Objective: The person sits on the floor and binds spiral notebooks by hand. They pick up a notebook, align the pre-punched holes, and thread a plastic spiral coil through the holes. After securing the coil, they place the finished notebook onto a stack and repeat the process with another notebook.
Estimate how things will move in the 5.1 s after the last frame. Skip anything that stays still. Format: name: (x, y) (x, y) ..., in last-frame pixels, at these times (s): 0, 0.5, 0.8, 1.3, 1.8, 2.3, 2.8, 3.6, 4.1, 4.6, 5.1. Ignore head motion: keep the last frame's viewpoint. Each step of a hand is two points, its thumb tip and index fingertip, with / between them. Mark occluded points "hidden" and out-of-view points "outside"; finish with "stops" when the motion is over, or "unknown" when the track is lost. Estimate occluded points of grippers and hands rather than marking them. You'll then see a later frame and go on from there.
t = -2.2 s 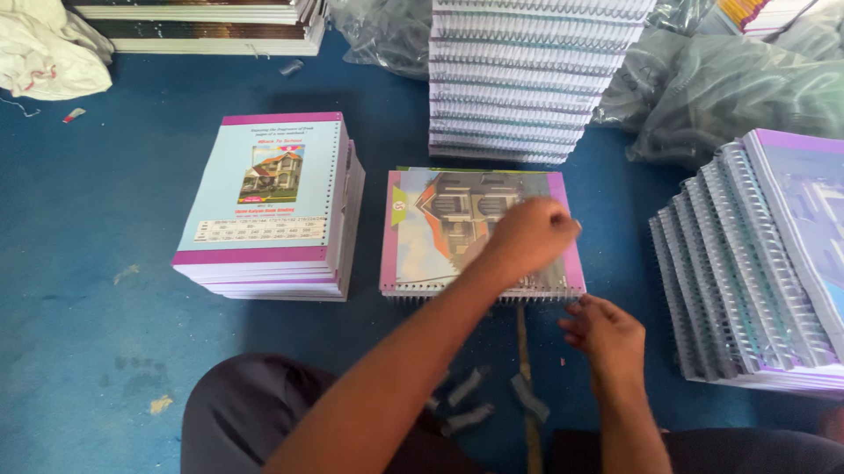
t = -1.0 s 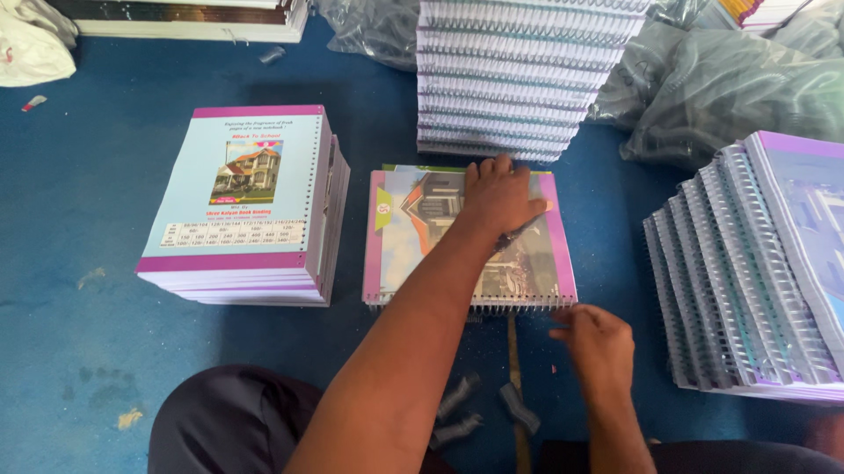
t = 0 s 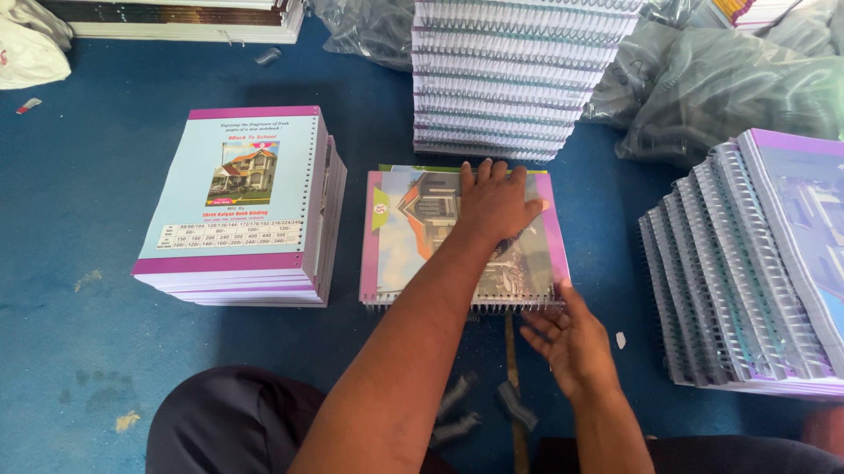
spiral-bound purple notebook with house cover: (464, 240) (464, 240) (464, 240) (464, 240) (464, 240) (466, 240) (468, 240) (468, 236) (476, 271) (447, 317) (438, 336)
left hand: (544, 204)/(520, 170) (543, 203)/(521, 158) (561, 303)/(566, 279) (546, 316)/(565, 294) (487, 309)/(491, 307) (376, 297)/(384, 303) (387, 295)/(392, 305) (477, 305)/(486, 290) (486, 256)/(491, 236) (461, 319)/(473, 289) (574, 336)/(567, 298)
right hand: (567, 285)/(548, 295) (572, 285)/(547, 318) (576, 284)/(547, 312) (589, 294)/(549, 314) (572, 301)/(560, 313) (568, 295)/(550, 294) (564, 297)/(547, 299) (612, 304)/(569, 292) (542, 300)/(557, 264) (509, 337)/(518, 307) (549, 326)/(548, 283)

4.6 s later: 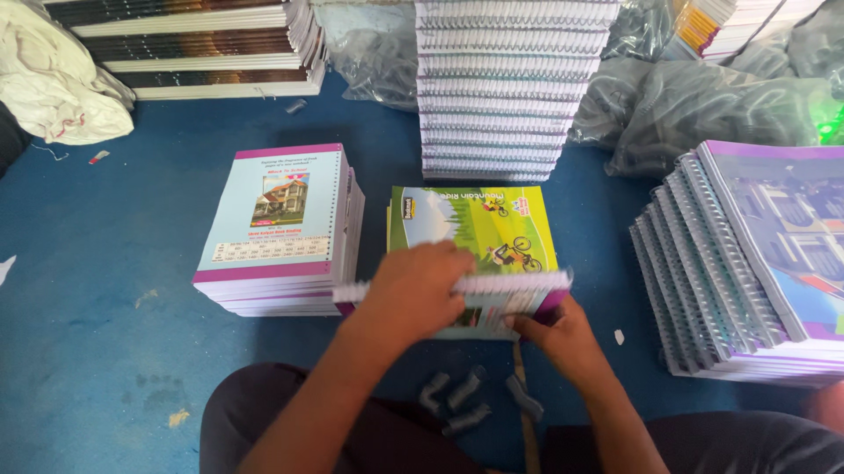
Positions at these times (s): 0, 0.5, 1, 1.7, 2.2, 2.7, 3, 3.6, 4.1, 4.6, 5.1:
spiral-bound purple notebook with house cover: (455, 305) (449, 324) (446, 319) (454, 292) (455, 291) (454, 291) (454, 289) (454, 292) (455, 296) (451, 302) (410, 318)
left hand: (463, 294)/(471, 270) (556, 306)/(549, 277) (548, 289)/(544, 260) (554, 276)/(554, 259) (558, 270)/(558, 265) (551, 273)/(556, 256) (557, 270)/(562, 251) (550, 283)/(552, 252) (485, 290)/(497, 252) (444, 245)/(384, 254) (410, 259)/(353, 239)
right hand: (509, 320)/(515, 296) (542, 309)/(540, 274) (556, 282)/(545, 269) (565, 271)/(550, 267) (563, 268)/(550, 271) (575, 265)/(561, 264) (570, 261)/(559, 264) (558, 282)/(558, 247) (519, 299)/(523, 263) (505, 323)/(518, 309) (447, 407)/(467, 346)

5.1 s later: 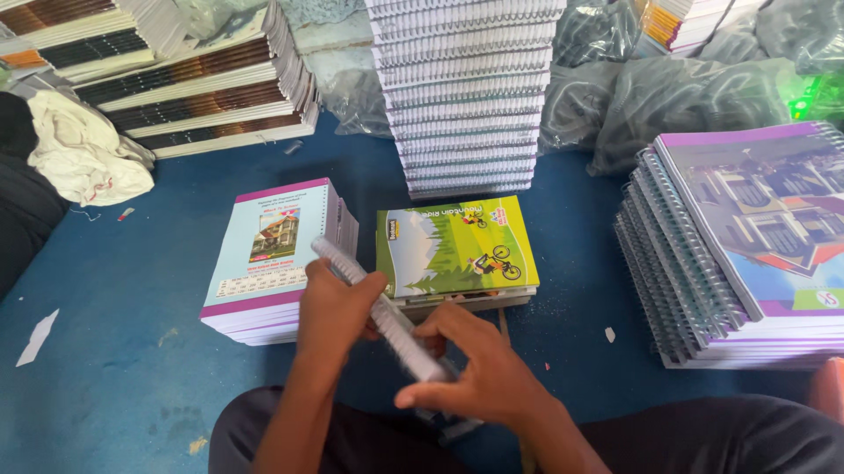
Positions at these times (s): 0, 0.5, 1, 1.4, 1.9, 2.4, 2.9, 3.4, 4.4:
spiral-bound purple notebook with house cover: (385, 329) (357, 279) (424, 317) (420, 318) (414, 320) (415, 308) stops
left hand: (379, 276)/(333, 264) (365, 266)/(353, 170) (408, 303)/(429, 239) (429, 325)/(438, 273) (488, 293)/(497, 270) (483, 289)/(504, 263) (491, 281)/(501, 261) stops
right hand: (409, 404)/(430, 349) (476, 301)/(477, 294) (483, 309)/(489, 277) (488, 308)/(493, 269) (514, 285)/(507, 282) (522, 283)/(512, 282) (519, 280)/(511, 287) (515, 283)/(503, 282) (522, 270)/(511, 266)

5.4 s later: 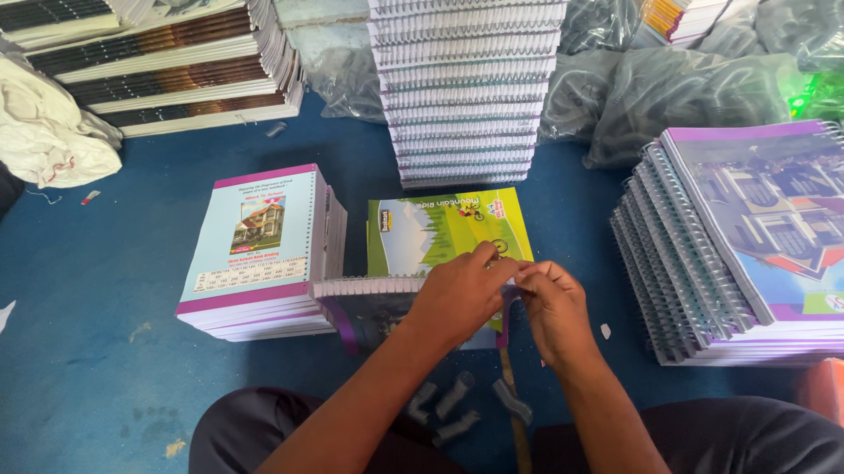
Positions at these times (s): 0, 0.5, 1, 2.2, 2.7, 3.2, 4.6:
spiral-bound purple notebook with house cover: (415, 312) (417, 312) (416, 311) (441, 282) (442, 302) (448, 307) (676, 201)
left hand: (506, 295)/(515, 265) (493, 298)/(501, 259) (436, 295)/(445, 279) (408, 283)/(409, 255) (395, 321)/(388, 292) (407, 337)/(400, 312) (557, 187)/(556, 185)
right hand: (525, 277)/(527, 279) (523, 291)/(516, 262) (491, 300)/(496, 276) (492, 304)/(498, 271) (490, 310)/(499, 277) (491, 322)/(494, 292) (726, 162)/(722, 161)

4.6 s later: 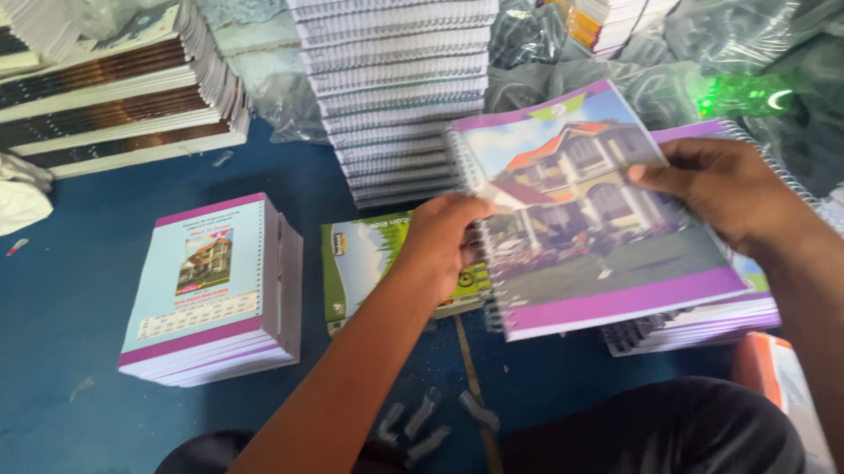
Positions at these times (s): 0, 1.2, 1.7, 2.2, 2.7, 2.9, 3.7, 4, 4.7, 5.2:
spiral-bound purple notebook with house cover: (593, 211) (735, 210) (726, 210) (733, 208) (675, 206) stops
left hand: (487, 205)/(488, 202) (660, 199)/(649, 203) (654, 198)/(647, 200) (653, 195)/(593, 196) (423, 265)/(423, 259) (364, 296)/(364, 291) (327, 334)/(327, 311) (250, 348)/(244, 290) (264, 324)/(239, 286) (259, 322)/(237, 274)
right hand: (632, 173)/(632, 170) (781, 179)/(782, 168) (767, 183)/(789, 152) (777, 185)/(776, 166) (710, 148)/(701, 138) (584, 204)/(577, 196) (460, 311)/(457, 289) stops

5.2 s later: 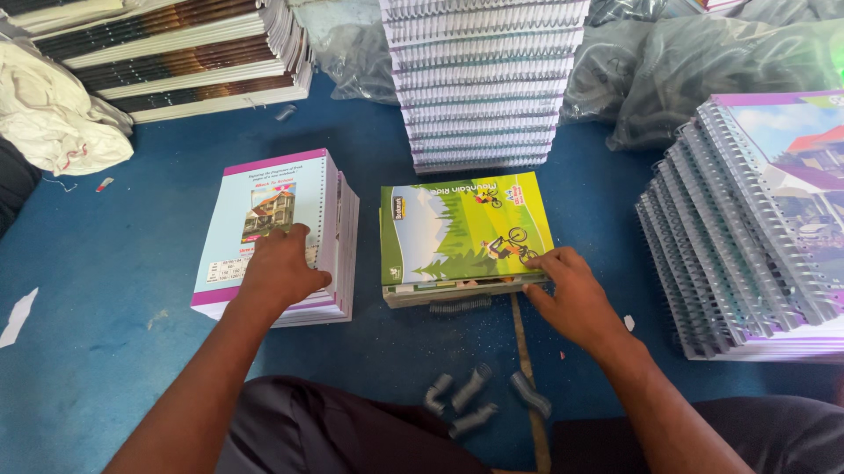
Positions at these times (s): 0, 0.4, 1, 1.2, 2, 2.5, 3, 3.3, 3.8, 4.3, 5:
unbound punched notebook with blue and purple cover: (265, 225) (265, 225) (265, 225) (265, 225) (266, 223) (265, 225) (350, 207) (379, 243) (445, 281) (453, 249) (471, 269)
left hand: (324, 280)/(303, 232) (323, 281)/(306, 233) (322, 280)/(301, 224) (320, 276)/(298, 217) (315, 265)/(274, 203) (261, 237)/(259, 229) (299, 213)/(331, 220) (257, 248)/(374, 246) (336, 238)/(396, 246) (374, 259)/(397, 250) (390, 277)/(409, 275)
right hand: (528, 290)/(529, 265) (527, 289)/(530, 265) (531, 265)/(528, 250) (459, 253)/(452, 248) (311, 217)/(312, 244) (302, 245)/(308, 237) (355, 163)/(356, 167) (428, 255)/(408, 241) (544, 333)/(487, 294) (534, 288)/(483, 272) (564, 268)/(602, 257)

